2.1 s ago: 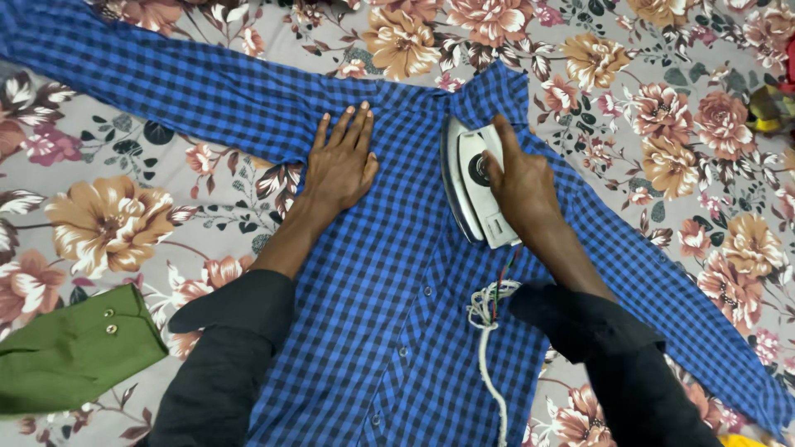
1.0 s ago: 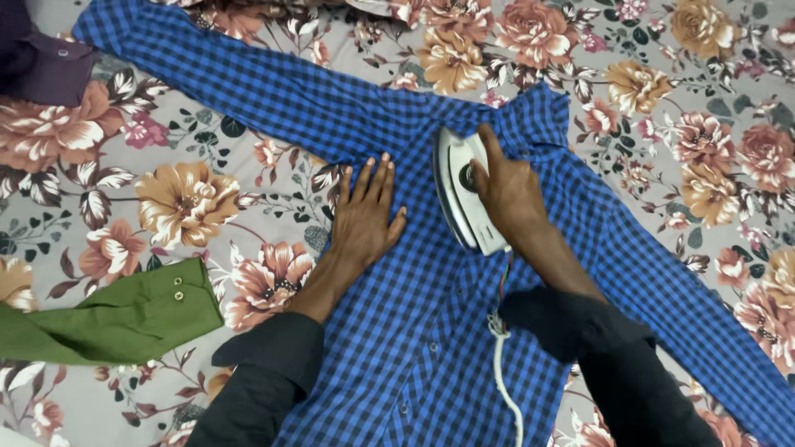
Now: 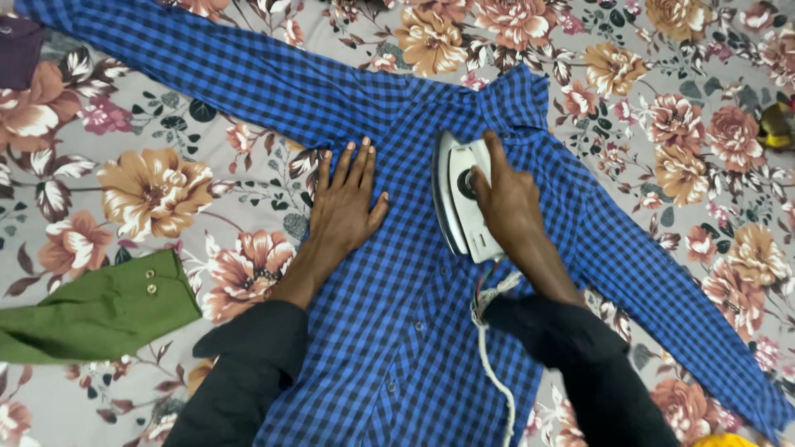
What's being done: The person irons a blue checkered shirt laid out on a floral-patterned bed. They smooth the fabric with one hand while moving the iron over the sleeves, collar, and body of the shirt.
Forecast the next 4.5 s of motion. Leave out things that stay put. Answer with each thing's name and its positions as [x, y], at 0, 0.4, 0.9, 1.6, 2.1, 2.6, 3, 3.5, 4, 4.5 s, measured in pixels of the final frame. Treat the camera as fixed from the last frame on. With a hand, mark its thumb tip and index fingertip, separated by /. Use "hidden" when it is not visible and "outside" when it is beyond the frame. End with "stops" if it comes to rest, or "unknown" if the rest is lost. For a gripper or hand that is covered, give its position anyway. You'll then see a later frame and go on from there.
white electric iron: [468, 196] [443, 229] [405, 196] [424, 187] [447, 228] [591, 395] outside [366, 331] [366, 281] [381, 268]
left hand: [383, 193]/[366, 149] [368, 247]/[351, 207] [353, 283]/[321, 237] [350, 286]/[319, 242] [350, 290]/[320, 246] [406, 387]/[391, 329] [409, 439]/[402, 377] [329, 353]/[303, 311] [315, 353]/[281, 306] [315, 351]/[281, 304]
right hand: [472, 174]/[488, 133] [451, 211]/[461, 167] [406, 183]/[414, 139] [430, 167]/[443, 125] [458, 201]/[479, 160] outside outside [359, 309]/[388, 299] [356, 260]/[387, 255] [377, 241]/[405, 236]

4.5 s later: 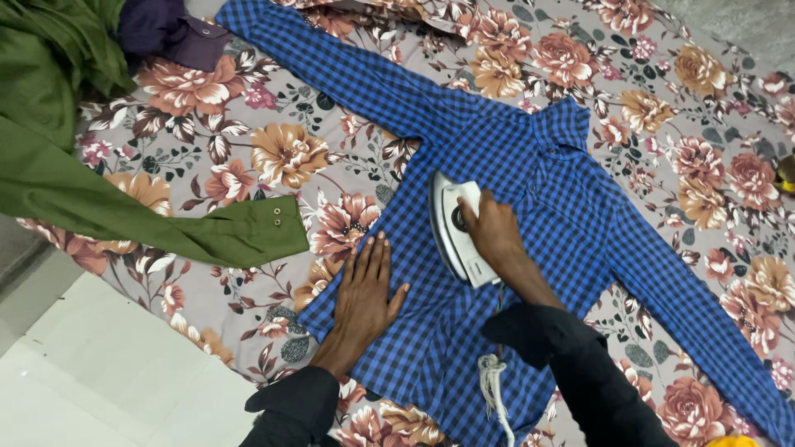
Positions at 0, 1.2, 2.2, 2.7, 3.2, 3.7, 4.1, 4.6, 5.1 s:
white electric iron: [461, 228] outside [415, 302] [425, 273] [429, 271] [417, 276] [395, 267] [394, 236] [393, 221]
left hand: [406, 284]/[383, 243] outside/[435, 388] [355, 326]/[345, 287] [346, 330]/[334, 291] [347, 332]/[332, 291] [341, 339]/[322, 296] [337, 349]/[316, 303] stops
right hand: [463, 203]/[482, 206] [632, 395]/[615, 418] [434, 262]/[427, 272] [448, 233]/[438, 248] [456, 220]/[445, 231] [444, 232]/[433, 244] [418, 217]/[410, 227] [416, 193]/[407, 203] [420, 178]/[409, 190]

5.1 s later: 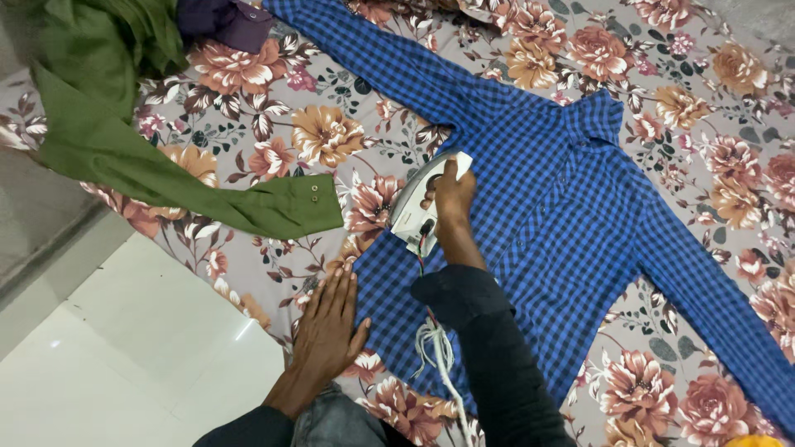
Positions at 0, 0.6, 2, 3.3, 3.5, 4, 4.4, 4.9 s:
white electric iron: [427, 202] [423, 309] [399, 236] [478, 231] [482, 206] [467, 183] [463, 165] [463, 147]
left hand: [367, 318]/[351, 274] [355, 333]/[344, 289] [356, 332]/[338, 289] [412, 265]/[399, 227] stops
right hand: [456, 160]/[445, 172] [445, 264]/[439, 276] [419, 196]/[413, 200] [507, 186]/[498, 201] [506, 170]/[497, 182] [496, 133]/[486, 147] [493, 114]/[483, 130] [489, 97]/[477, 113]

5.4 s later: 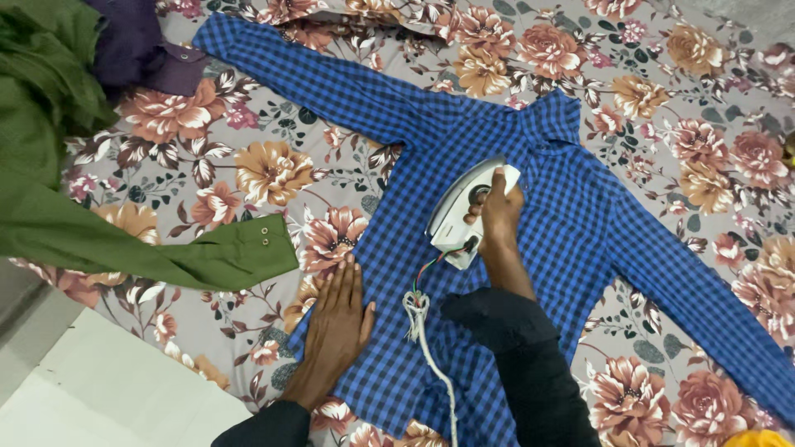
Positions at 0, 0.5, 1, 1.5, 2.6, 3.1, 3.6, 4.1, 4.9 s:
white electric iron: [471, 211] [484, 169] [483, 146] [468, 137] [483, 175] [502, 178] [499, 151] [504, 142] [482, 144]
left hand: [371, 302]/[353, 265] [374, 295]/[356, 260] [374, 291]/[357, 255] [375, 289]/[357, 252] [380, 293]/[362, 257] [434, 243]/[421, 207] stops
right hand: [500, 171]/[488, 182] [507, 128]/[499, 142] [502, 103]/[498, 119] [484, 89]/[481, 102] [470, 149]/[473, 157] [506, 175]/[524, 146] [512, 140]/[536, 107] [511, 136]/[537, 105] [488, 140]/[512, 105]

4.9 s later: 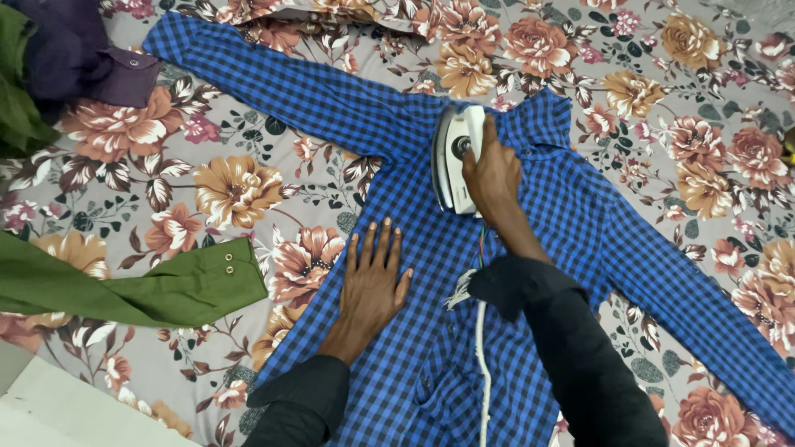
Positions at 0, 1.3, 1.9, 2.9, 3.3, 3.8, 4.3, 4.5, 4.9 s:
white electric iron: [460, 158] [572, 286] [570, 249] [593, 231] [576, 262] [566, 339] [544, 282] [538, 301] [545, 287]
left hand: [408, 268]/[394, 228] [406, 273]/[391, 233] [408, 274]/[393, 234] [408, 273]/[393, 234] [408, 275]/[393, 234] [415, 291]/[405, 258] [471, 356]/[474, 309] stops
right hand: [466, 154]/[491, 115] [587, 283]/[616, 247] [587, 245]/[618, 211] [609, 221]/[641, 191] [599, 258]/[628, 225] [580, 343]/[607, 304] [558, 286]/[584, 246] [558, 294]/[584, 256] [566, 280]/[593, 242]

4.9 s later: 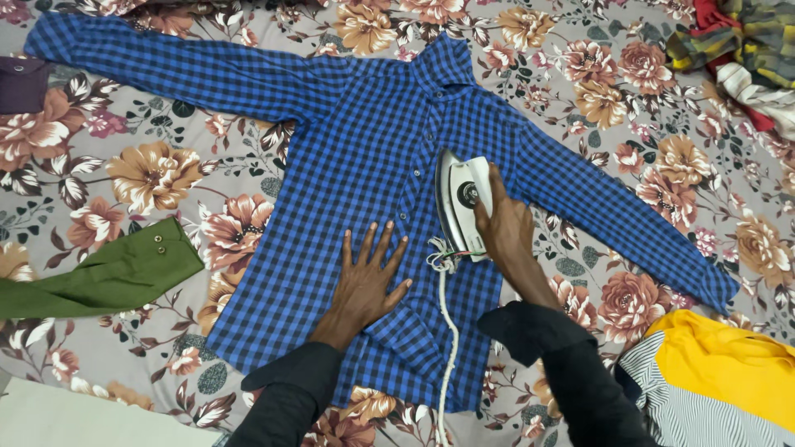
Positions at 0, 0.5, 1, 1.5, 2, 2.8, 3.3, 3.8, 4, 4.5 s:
white electric iron: [465, 205] [485, 197] [489, 197] [524, 337] outside [593, 417] [489, 361] [445, 338] [448, 358] [472, 345]
left hand: [410, 281]/[405, 236] [408, 284]/[403, 239] [408, 284]/[402, 240] [408, 299]/[403, 253] [371, 431]/[389, 408] [476, 409]/[491, 397] [424, 384]/[415, 338] [409, 401]/[378, 343] stops
right hand: [480, 194]/[498, 156] [496, 191]/[518, 158] [504, 195]/[527, 162] [534, 334]/[559, 292] outside/[656, 409] [606, 438]/[635, 399] [504, 373]/[517, 326] [462, 352]/[465, 308] [462, 355]/[468, 311] [488, 351]/[501, 309]

